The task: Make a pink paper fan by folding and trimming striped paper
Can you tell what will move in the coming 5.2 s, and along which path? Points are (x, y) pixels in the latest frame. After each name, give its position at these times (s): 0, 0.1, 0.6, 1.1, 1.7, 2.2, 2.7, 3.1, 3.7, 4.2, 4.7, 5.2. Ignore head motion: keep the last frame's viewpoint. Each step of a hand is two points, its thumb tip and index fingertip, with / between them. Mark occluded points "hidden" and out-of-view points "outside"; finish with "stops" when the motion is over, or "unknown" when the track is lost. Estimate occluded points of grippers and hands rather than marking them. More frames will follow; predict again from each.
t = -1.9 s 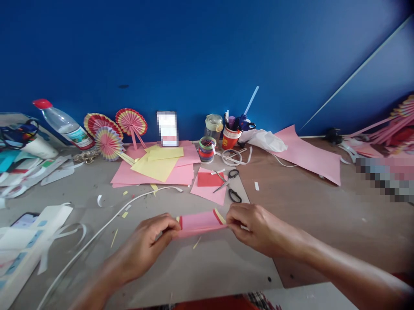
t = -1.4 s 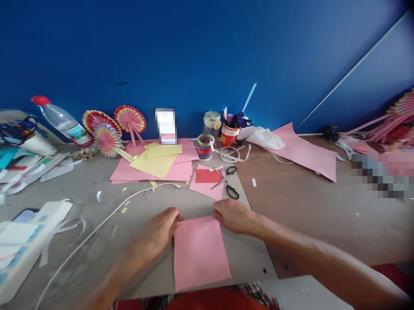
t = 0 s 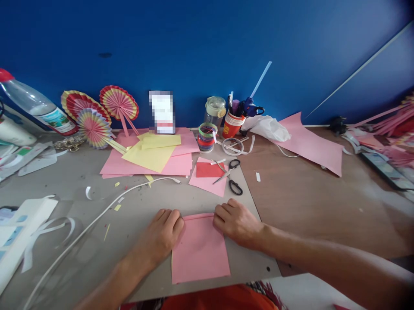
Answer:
pink paper sheet with red and yellow striped edges: (200, 248) (200, 249) (199, 246) (202, 247) (197, 244) (193, 244) (197, 245) (192, 245) (189, 234) (190, 229) stops
left hand: (174, 223)/(178, 230) (173, 223)/(178, 230) (174, 218)/(175, 224) (179, 217)/(179, 222) (177, 211)/(179, 215) (190, 209)/(189, 216) (183, 213)/(176, 220) (176, 213)/(171, 220) (166, 203)/(166, 209) (169, 201)/(171, 207) (166, 206)/(170, 212) (168, 203)/(172, 207)
right hand: (224, 218)/(222, 223) (224, 218)/(222, 223) (217, 207)/(214, 209) (195, 215)/(200, 218) (203, 211)/(205, 217) (201, 210)/(204, 216) (200, 214)/(207, 218) (207, 212)/(209, 216) (208, 203)/(207, 207) (209, 199)/(208, 202) (212, 201)/(208, 205) (209, 199)/(207, 203)

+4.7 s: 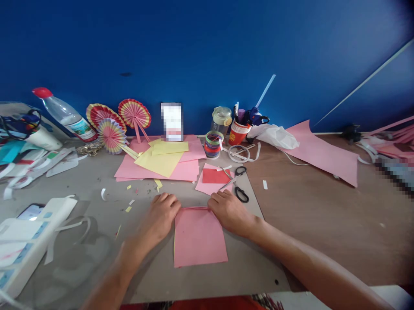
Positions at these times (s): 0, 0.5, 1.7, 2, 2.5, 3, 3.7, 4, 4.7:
left hand: (173, 210)/(177, 216) (175, 207)/(178, 212) (171, 216)/(176, 221) (170, 219)/(176, 222) (167, 225)/(181, 217) (179, 203)/(179, 211) (182, 209)/(186, 214) stops
right hand: (218, 207)/(214, 211) (215, 205)/(213, 209) (216, 214)/(216, 219) (221, 218)/(217, 223) (221, 218)/(215, 219) (220, 219)/(217, 222) (226, 212)/(217, 214) (215, 204)/(210, 206) (210, 210)/(208, 213)

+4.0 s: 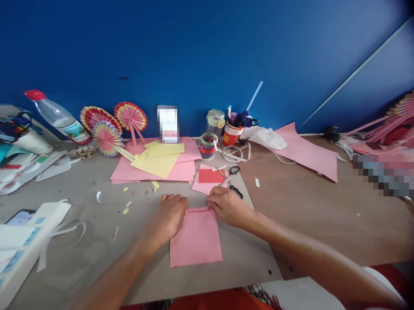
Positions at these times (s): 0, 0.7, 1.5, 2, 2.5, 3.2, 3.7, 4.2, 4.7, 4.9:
pink paper sheet with red and yellow striped edges: (196, 237) (196, 237) (196, 238) (195, 232) (187, 178) (188, 197) stops
left hand: (180, 208)/(184, 213) (180, 208)/(184, 215) (178, 210)/(186, 213) (177, 207)/(182, 213) (169, 174)/(174, 178) (176, 214)/(181, 218) stops
right hand: (211, 202)/(207, 204) (207, 208)/(205, 211) (204, 206)/(199, 207) (203, 203)/(202, 207) (202, 172)/(198, 175) (203, 209)/(202, 214) (204, 208)/(202, 213) (203, 208)/(203, 212) (204, 206)/(205, 210) (204, 206)/(205, 209)

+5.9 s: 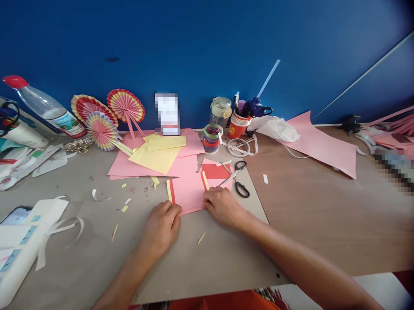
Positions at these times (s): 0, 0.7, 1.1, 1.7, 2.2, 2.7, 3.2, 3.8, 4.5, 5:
left hand: (176, 213)/(180, 217) (173, 214)/(177, 221) (169, 221)/(181, 216) (169, 224)/(182, 215) (169, 224)/(182, 216) (173, 218)/(178, 210) (194, 205)/(200, 208) (193, 202)/(198, 204) (198, 203)/(198, 210) (193, 201)/(201, 200)
right hand: (206, 202)/(208, 207) (204, 204)/(210, 202) (206, 203)/(219, 200) (214, 200)/(214, 203) (220, 206)/(217, 207) (219, 200)/(216, 205) (214, 204)/(209, 205) (207, 201)/(202, 203) (206, 203)/(205, 205) (204, 200)/(203, 201)

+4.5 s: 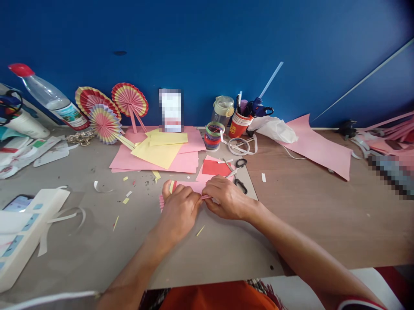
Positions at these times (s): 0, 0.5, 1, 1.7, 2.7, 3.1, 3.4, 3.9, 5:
pink paper sheet with red and yellow striped edges: (191, 189) (191, 185) (192, 185) (195, 184) (198, 183) (193, 187) (188, 188) (186, 182) (191, 180)
left hand: (198, 196)/(198, 204) (194, 194)/(201, 194) (196, 194)/(201, 196) (194, 194)/(203, 193) (189, 192)/(198, 189) (183, 195)/(189, 187) (171, 192)/(180, 188) (184, 183)/(186, 180) (172, 183)/(184, 187)
right hand: (206, 197)/(205, 198) (204, 193)/(203, 194) (203, 194)/(204, 196) (204, 191)/(201, 196) (211, 186)/(206, 189) (216, 182)/(212, 185) (211, 182)/(207, 185) (203, 176)/(199, 178) (205, 175)/(203, 177)

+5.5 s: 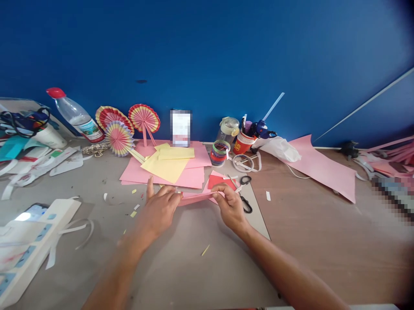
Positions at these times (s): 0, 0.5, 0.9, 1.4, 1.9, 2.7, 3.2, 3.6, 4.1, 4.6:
pink paper sheet with red and yellow striped edges: (195, 198) (193, 198) (192, 197) (196, 237) (194, 237) (195, 238) stops
left hand: (170, 200)/(182, 201) (163, 201)/(175, 202) (162, 196)/(169, 198) (172, 211)/(172, 222) (170, 211)/(176, 217) (175, 212)/(177, 218) (174, 212)/(176, 218) (167, 216)/(176, 221) (163, 226)/(178, 225) (172, 227)/(180, 223)
right hand: (215, 192)/(213, 194) (215, 194)/(212, 195) (221, 193)/(218, 192) (217, 214)/(217, 215) (219, 214)/(216, 216) (216, 212)/(215, 216) (222, 216)/(215, 219) (217, 218)/(214, 224) (224, 228)/(218, 232) (224, 228)/(216, 228)

